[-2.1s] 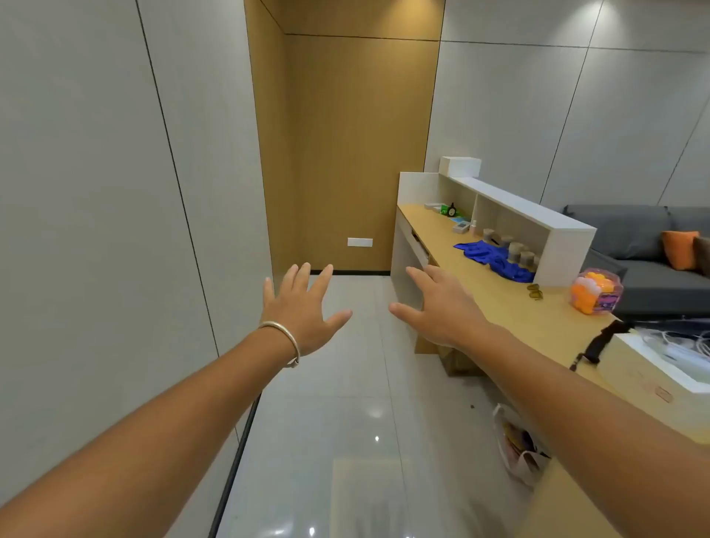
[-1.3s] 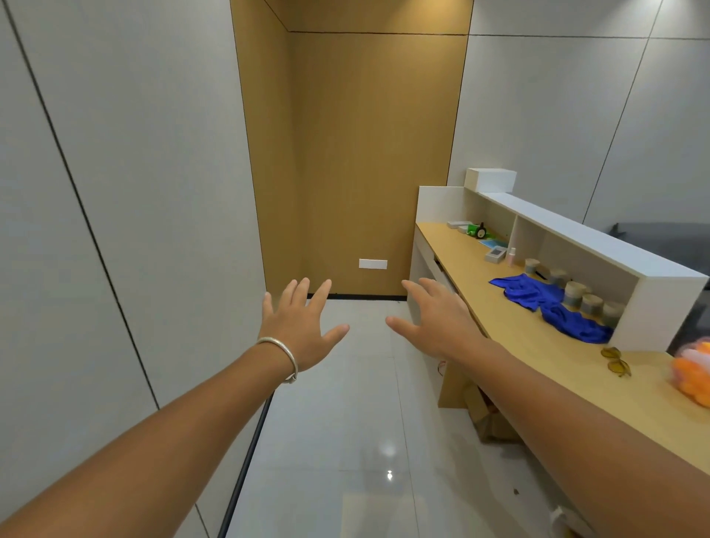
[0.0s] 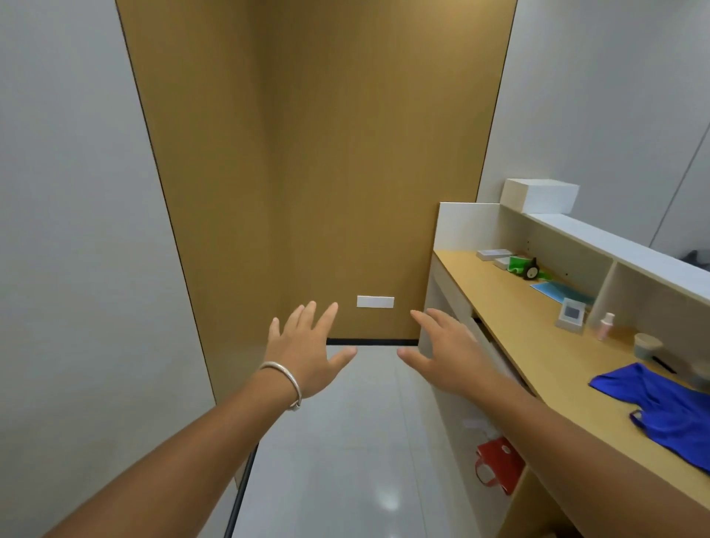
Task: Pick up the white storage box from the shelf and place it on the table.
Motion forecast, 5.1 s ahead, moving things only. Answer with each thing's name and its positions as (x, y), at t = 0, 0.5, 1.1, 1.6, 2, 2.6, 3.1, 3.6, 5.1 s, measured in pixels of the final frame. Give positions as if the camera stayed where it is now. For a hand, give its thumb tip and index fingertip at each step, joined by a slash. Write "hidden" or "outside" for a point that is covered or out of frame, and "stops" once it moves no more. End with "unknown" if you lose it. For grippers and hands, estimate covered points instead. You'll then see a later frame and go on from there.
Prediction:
white storage box: (539, 196) (539, 196) (539, 196) (539, 196) (539, 196) (539, 196) (539, 196) (527, 201) (489, 246)
left hand: (353, 343)/(334, 299) (371, 257)/(357, 238) (364, 221)/(358, 209) (362, 208)/(357, 199) (379, 199)/(375, 190) (453, 202)/(457, 194) (513, 194)/(521, 181) (529, 189)/(524, 190) (461, 235)/(457, 236)
right hand: (398, 345)/(413, 304) (389, 258)/(399, 238) (376, 222)/(384, 210) (374, 210)/(381, 200) (390, 200)/(398, 192) (468, 206)/(481, 201) (521, 213)/(541, 210) (537, 224)/(556, 222) (483, 255)/(490, 253)

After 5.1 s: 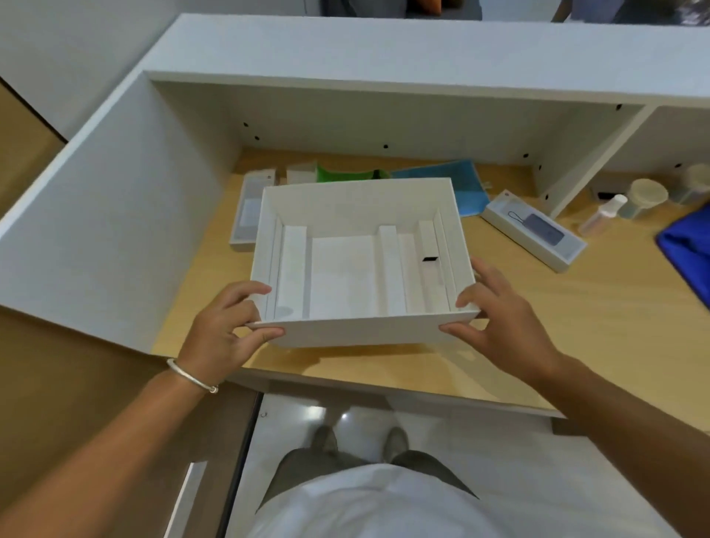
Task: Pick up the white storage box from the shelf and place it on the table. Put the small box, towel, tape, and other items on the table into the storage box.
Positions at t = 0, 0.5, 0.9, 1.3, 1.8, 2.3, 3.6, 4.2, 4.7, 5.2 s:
white storage box: (361, 264) (361, 300) (356, 301) (360, 306) (365, 311) stops
small white box with pale product picture: (251, 209) (251, 209) (251, 209) (251, 209) (255, 205) (260, 210) (323, 303) (330, 314) stops
small white box with barcode: (302, 174) (302, 174) (302, 174) (302, 174) (302, 174) (302, 174) (302, 174) (302, 174) (303, 190) (299, 195)
left hand: (282, 326)/(254, 331) (282, 349)/(258, 355) (272, 317)/(251, 282) (278, 300)/(277, 277) (259, 219)/(222, 200) (273, 222)/(234, 195) (340, 311)/(321, 265) (333, 273)/(319, 255) (319, 220)/(287, 190) (315, 226)/(278, 188)
right hand: (444, 329)/(460, 310) (427, 377)/(443, 360) (433, 330)/(454, 291) (405, 303)/(426, 256) (389, 275)/(408, 239) (402, 259)/(419, 226) (418, 276)/(436, 235) (409, 265)/(427, 226) (382, 240)/(398, 208) (402, 247)/(419, 215)

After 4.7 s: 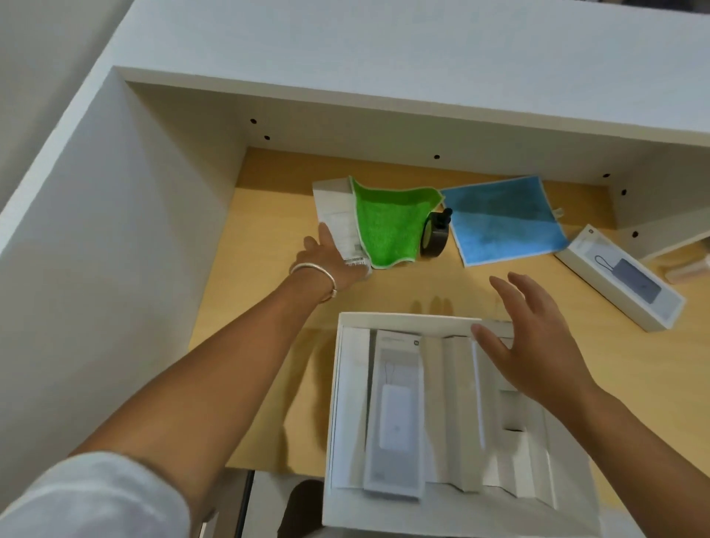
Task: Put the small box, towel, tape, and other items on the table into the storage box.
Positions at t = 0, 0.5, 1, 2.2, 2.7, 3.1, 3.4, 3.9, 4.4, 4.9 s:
small white box with barcode: (338, 219) (331, 223) (408, 361) (431, 397) (435, 417) stops
green cloth: (392, 223) (392, 223) (392, 223) (392, 223) (392, 223) (391, 220) (389, 223) (390, 217) (450, 384) (411, 368)
light blue cloth: (503, 220) (503, 220) (503, 220) (503, 220) (503, 220) (500, 218) (499, 221) (493, 241) (569, 329) (499, 394)
left hand: (369, 271)/(321, 222) (361, 275)/(308, 219) (486, 478)/(434, 385) (496, 462)/(441, 389) (370, 260)/(357, 214) (397, 245)/(384, 197) (387, 238)/(387, 218) (350, 247)/(364, 224) (382, 417)/(406, 371) (375, 392)/(390, 348)
right hand: (475, 325)/(494, 278) (505, 338)/(524, 291) (560, 396)/(577, 332) (572, 416)/(581, 351) (531, 295)/(549, 249) (488, 256)/(506, 223) (483, 248)/(495, 223) (539, 252)/(526, 242) (642, 340)/(615, 308) (522, 432)/(496, 413)

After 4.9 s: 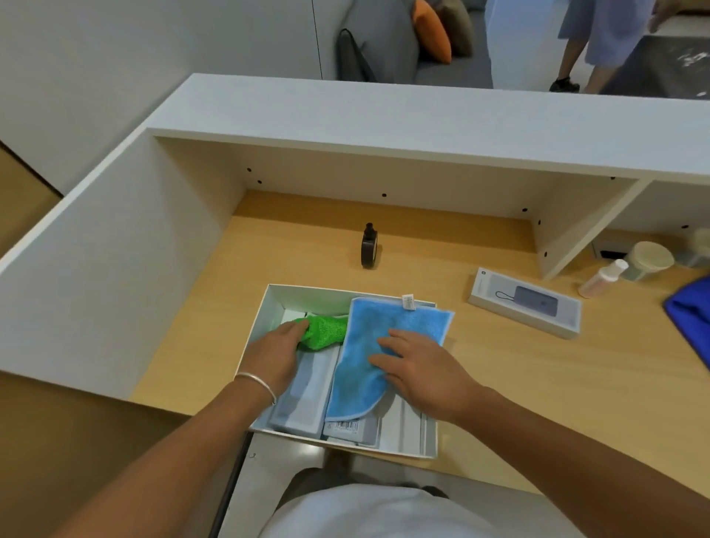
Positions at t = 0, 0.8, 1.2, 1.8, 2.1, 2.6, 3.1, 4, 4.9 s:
green cloth: (319, 332) (303, 331) stops
light blue cloth: (383, 353) (378, 366) stops
black round tape dispenser: (368, 246) (368, 246) (368, 246) (343, 241) (276, 282) (279, 311) (288, 308) (527, 345) (527, 345)
white box with dark power bank picture: (526, 302) (526, 302) (526, 302) (530, 303) (512, 299) (520, 327) (521, 348) (323, 351) (604, 423)
left hand: (288, 346)/(307, 317) (316, 281)/(320, 254) (375, 251)/(349, 233) (339, 247)/(339, 240) (269, 295)/(269, 280) (283, 317)/(267, 318) (291, 323)/(272, 313) (239, 343)/(259, 325) (250, 356)/(257, 312)
right hand: (388, 375)/(380, 369) (390, 352)/(388, 318) (431, 271)/(444, 245) (467, 306)/(483, 284) (499, 325)/(523, 286) (516, 349)/(544, 323) (519, 371)/(550, 349) (319, 391)/(330, 330) (406, 389)/(423, 335)

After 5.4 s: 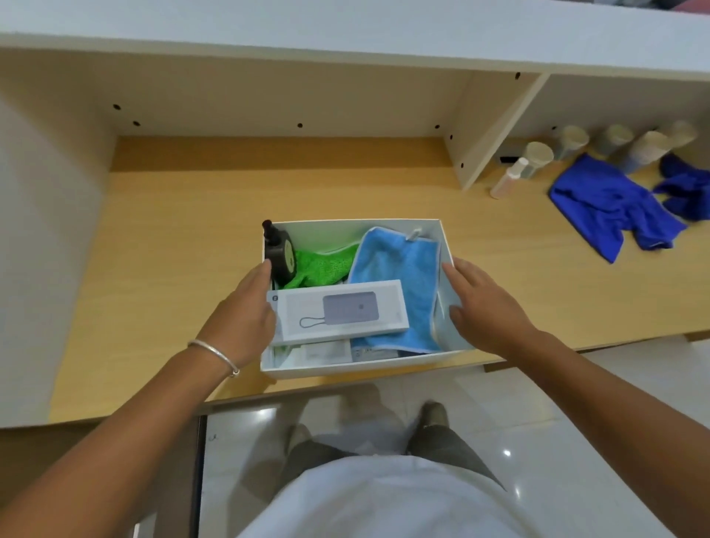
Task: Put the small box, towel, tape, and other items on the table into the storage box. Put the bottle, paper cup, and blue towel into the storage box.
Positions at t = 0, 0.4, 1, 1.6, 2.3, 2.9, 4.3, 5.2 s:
white storage box: (361, 300) (475, 283) (552, 276) (552, 276) (552, 276) (552, 276) (552, 276) (646, 283)
small pink bottle with white cap: (509, 179) (509, 179) (509, 179) (504, 176) (476, 186) (489, 189) (697, 240) (697, 240)
white paper cup: (536, 159) (536, 159) (536, 159) (536, 159) (533, 159) (619, 154) (526, 227) outside
left hand: (267, 303)/(266, 258) (397, 284)/(394, 237) (496, 245)/(483, 217) (544, 178)/(513, 144) (517, 186)/(507, 176) (579, 187)/(558, 172) (492, 252)/(467, 213) (586, 272)/(587, 277)
right hand: (454, 302)/(444, 256) (560, 290)/(560, 243) (635, 259)/(638, 224) (563, 179)/(573, 150) (533, 169)/(534, 149) (620, 168)/(630, 135) (536, 247)/(534, 207) outside/(709, 265)

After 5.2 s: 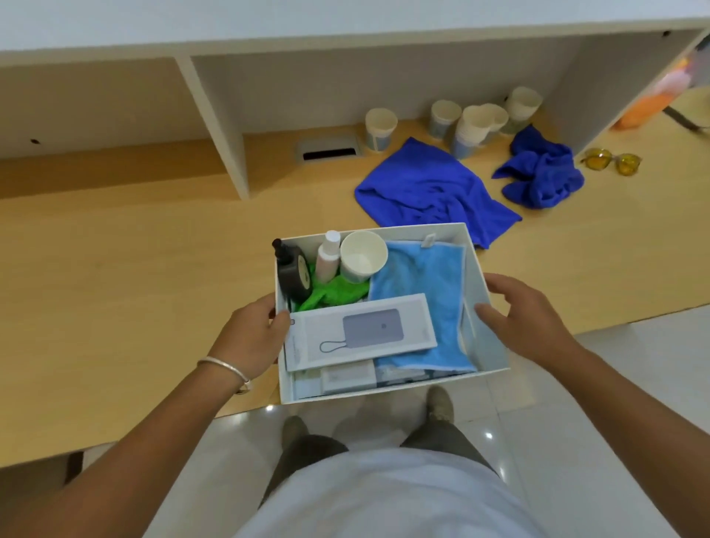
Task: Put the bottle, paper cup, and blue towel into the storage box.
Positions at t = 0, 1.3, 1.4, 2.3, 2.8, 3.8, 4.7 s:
white storage box: (383, 313) (544, 294) stops
dark blue towel: (433, 192) (437, 192) (436, 194) (432, 178) (599, 257) (524, 287) (524, 287)
crumpled dark blue towel: (539, 169) (544, 158) (542, 160) (567, 169) (603, 181) (652, 179) (529, 323)
left hand: (283, 311)/(295, 314) (440, 209)/(416, 166) (443, 212)/(418, 169) (426, 166)/(430, 153) (617, 259)/(613, 239) (517, 313)/(520, 284) (473, 297)/(455, 257)
right hand: (481, 309)/(473, 280) (525, 183)/(537, 153) (524, 187)/(535, 158) (578, 190)/(578, 177) (613, 183)/(606, 166) (655, 181)/(648, 156) (547, 359)/(507, 305)

